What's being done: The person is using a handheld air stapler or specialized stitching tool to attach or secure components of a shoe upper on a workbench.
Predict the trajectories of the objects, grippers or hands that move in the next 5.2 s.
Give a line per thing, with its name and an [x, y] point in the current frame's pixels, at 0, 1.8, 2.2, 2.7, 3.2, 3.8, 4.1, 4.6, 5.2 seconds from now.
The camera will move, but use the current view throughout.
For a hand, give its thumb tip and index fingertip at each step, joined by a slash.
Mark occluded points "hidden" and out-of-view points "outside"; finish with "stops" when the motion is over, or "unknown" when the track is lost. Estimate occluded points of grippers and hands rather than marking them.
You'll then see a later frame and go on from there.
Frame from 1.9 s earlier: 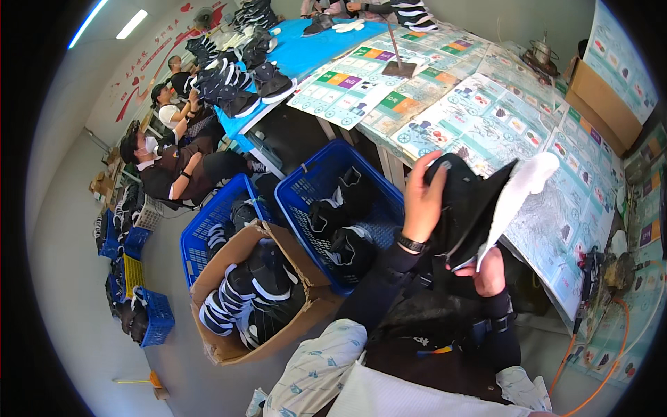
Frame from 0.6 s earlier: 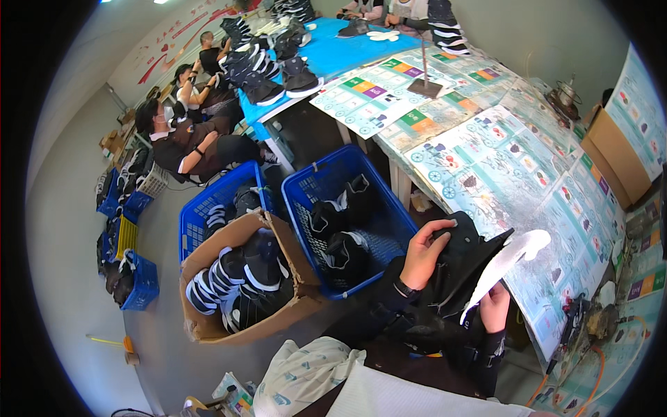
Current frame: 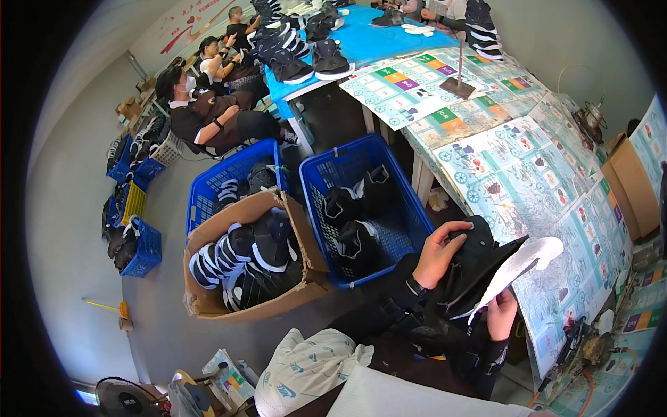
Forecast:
black and white shoe upper: [490, 268] [480, 270] [480, 269] [480, 277] [482, 273] [462, 279] [459, 274] [459, 279] [561, 210]
left hand: [463, 235]/[469, 223] [450, 237]/[456, 228] [448, 237]/[454, 228] [457, 242]/[461, 221] [395, 310]/[402, 307] [490, 207]/[505, 204] [460, 210]/[481, 196] [439, 323]/[458, 254] [546, 204]/[539, 191]
right hand: [490, 290]/[489, 287] [482, 288]/[481, 291] [480, 288]/[479, 293] [488, 290]/[489, 290] [490, 291]/[488, 291] [495, 305]/[479, 323] [491, 293]/[475, 315] [482, 315]/[469, 318] [550, 299]/[568, 294]

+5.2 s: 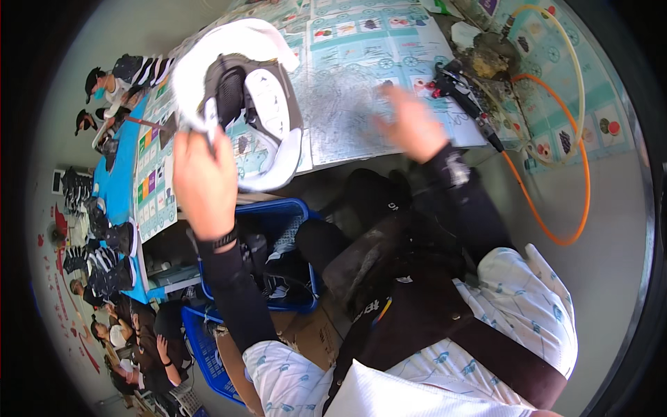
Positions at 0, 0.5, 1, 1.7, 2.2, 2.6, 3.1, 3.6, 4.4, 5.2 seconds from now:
black and white shoe upper: [240, 102] [304, 89] [303, 86] [303, 88] [303, 89] [287, 62] [296, 71] [299, 75] [288, 77] [285, 86]
black and red air tool with hoses: [461, 92] [454, 75] [362, 82] [363, 96] [366, 107] [349, 90] [348, 97] [356, 108] [353, 85] [354, 90]
left hand: [219, 130]/[208, 134] [289, 65]/[273, 72] [290, 57]/[277, 66] [291, 61]/[279, 70] [292, 62]/[279, 70] [272, 56]/[258, 66] [279, 71]/[267, 81] [286, 78]/[273, 88] [290, 119]/[282, 117] [293, 129]/[281, 127]
right hand: [374, 117]/[380, 90] [454, 94]/[459, 79] [368, 94]/[371, 90] [368, 109]/[370, 103] [381, 112]/[376, 112] [362, 96]/[360, 97] [356, 102]/[359, 101] [366, 110]/[366, 108] [360, 95]/[360, 88] [365, 98]/[364, 94]

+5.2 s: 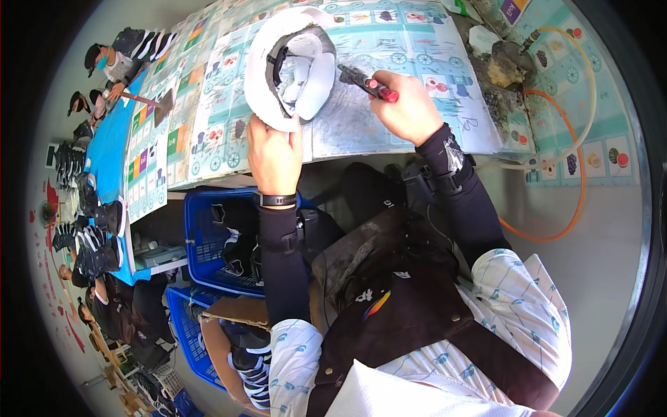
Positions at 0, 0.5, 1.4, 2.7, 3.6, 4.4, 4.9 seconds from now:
black and white shoe upper: [292, 71] [272, 90] [260, 113] [282, 100] [286, 94] [293, 83] [252, 69]
black and red air tool with hoses: [367, 83] [340, 109] [355, 101] [340, 113] [349, 121] [359, 110] [432, 81]
left hand: [297, 118]/[284, 114] [284, 131]/[246, 120] [220, 115]/[194, 111] [246, 134]/[235, 130] [253, 133]/[242, 131] [262, 113]/[252, 111] [224, 154]/[221, 129]
right hand: [376, 93]/[376, 88] [356, 118]/[348, 115] [361, 120]/[354, 117] [347, 138]/[346, 129] [351, 136]/[357, 139] [372, 115]/[371, 113] [433, 102]/[420, 83]

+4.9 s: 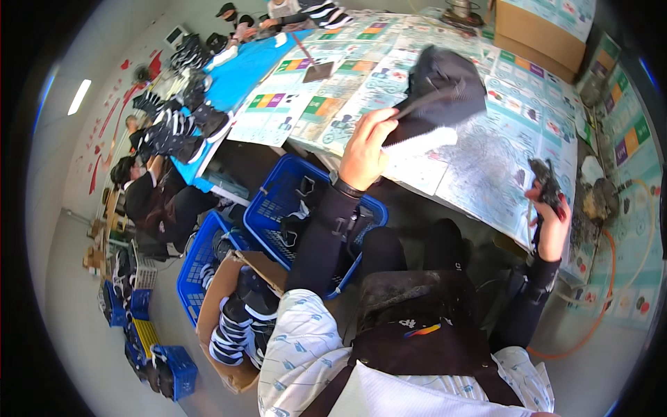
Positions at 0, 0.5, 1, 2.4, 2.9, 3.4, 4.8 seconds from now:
black and white shoe upper: [438, 99] [423, 142] [362, 101] [438, 80] [435, 78] [435, 107] [410, 113]
black and red air tool with hoses: [546, 186] [539, 198] [559, 210] [533, 195] [527, 189] [513, 171] [468, 178]
left hand: [378, 143]/[391, 124] [417, 117]/[400, 111] [354, 67]/[350, 64] [487, 113]/[471, 104] [485, 113]/[467, 104] [475, 107]/[464, 102] [446, 111]/[430, 109]
right hand: [539, 201]/[537, 182] [533, 217]/[531, 198] [551, 227]/[549, 208] [532, 212]/[529, 194] [527, 210]/[521, 191] [506, 185]/[507, 180] [470, 190]/[465, 185]

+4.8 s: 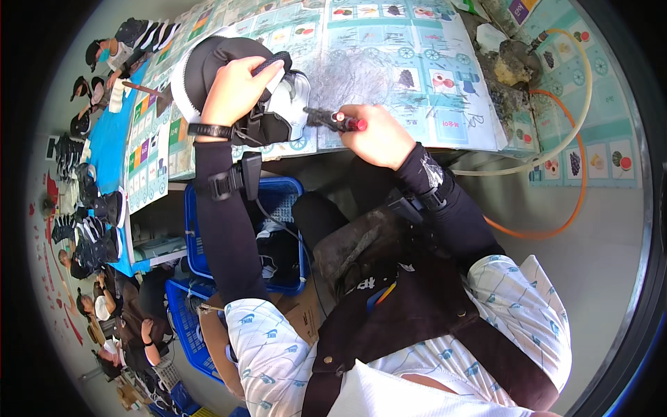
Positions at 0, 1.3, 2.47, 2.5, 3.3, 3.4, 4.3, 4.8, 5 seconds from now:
black and white shoe upper: [245, 89] [253, 75] [272, 86] [273, 86] [232, 129] [238, 153] [255, 233] [270, 230] [268, 227]
black and red air tool with hoses: [336, 120] [360, 93] [363, 100] [364, 100] [468, 72] [460, 92] stops
left hand: [280, 62]/[265, 70] [280, 84]/[271, 81] [300, 119]/[292, 109] [300, 119]/[292, 110] [202, 148]/[207, 147] [209, 171]/[208, 163] [227, 262]/[221, 248] [239, 262]/[230, 245] [234, 264]/[224, 246]
right hand: [351, 128]/[344, 124] [379, 114]/[377, 105] [369, 112]/[371, 107] [369, 113]/[370, 108] [471, 76]/[480, 58] [428, 71]/[430, 50] [269, 183]/[283, 174] [276, 171]/[300, 173] [274, 158]/[284, 174]

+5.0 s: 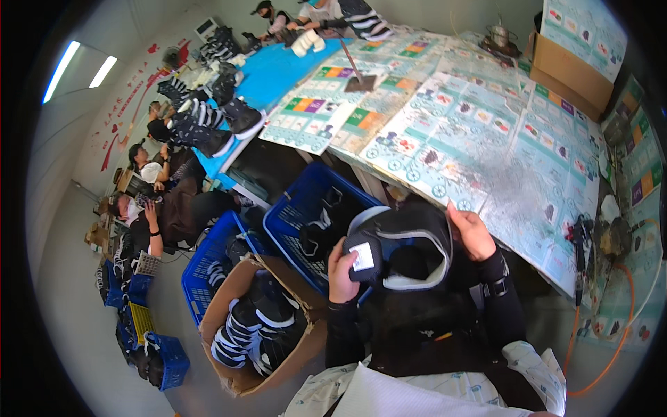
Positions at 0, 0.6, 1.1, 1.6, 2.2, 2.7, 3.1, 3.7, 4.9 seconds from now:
black and white shoe upper: [404, 247] [392, 231] [397, 227] [423, 173] [470, 162] [469, 167] stops
black and red air tool with hoses: [579, 242] [579, 242] [579, 242] [582, 231] [583, 235] [562, 239] [560, 237] [537, 234] [538, 229]
left hand: [352, 252]/[351, 232] [331, 250]/[343, 234] [339, 247]/[349, 235] [373, 152]/[386, 149] [465, 127]/[462, 134] [470, 132]/[467, 144] [471, 133]/[470, 144] [472, 135]/[467, 146] [461, 129]/[457, 143]
right hand: [448, 205]/[444, 221] [437, 234]/[434, 217] [432, 251]/[429, 212] [571, 236]/[585, 224] [577, 249]/[579, 232] [562, 247]/[562, 237] [557, 241]/[560, 228] [537, 250]/[534, 237] [509, 237]/[509, 229]

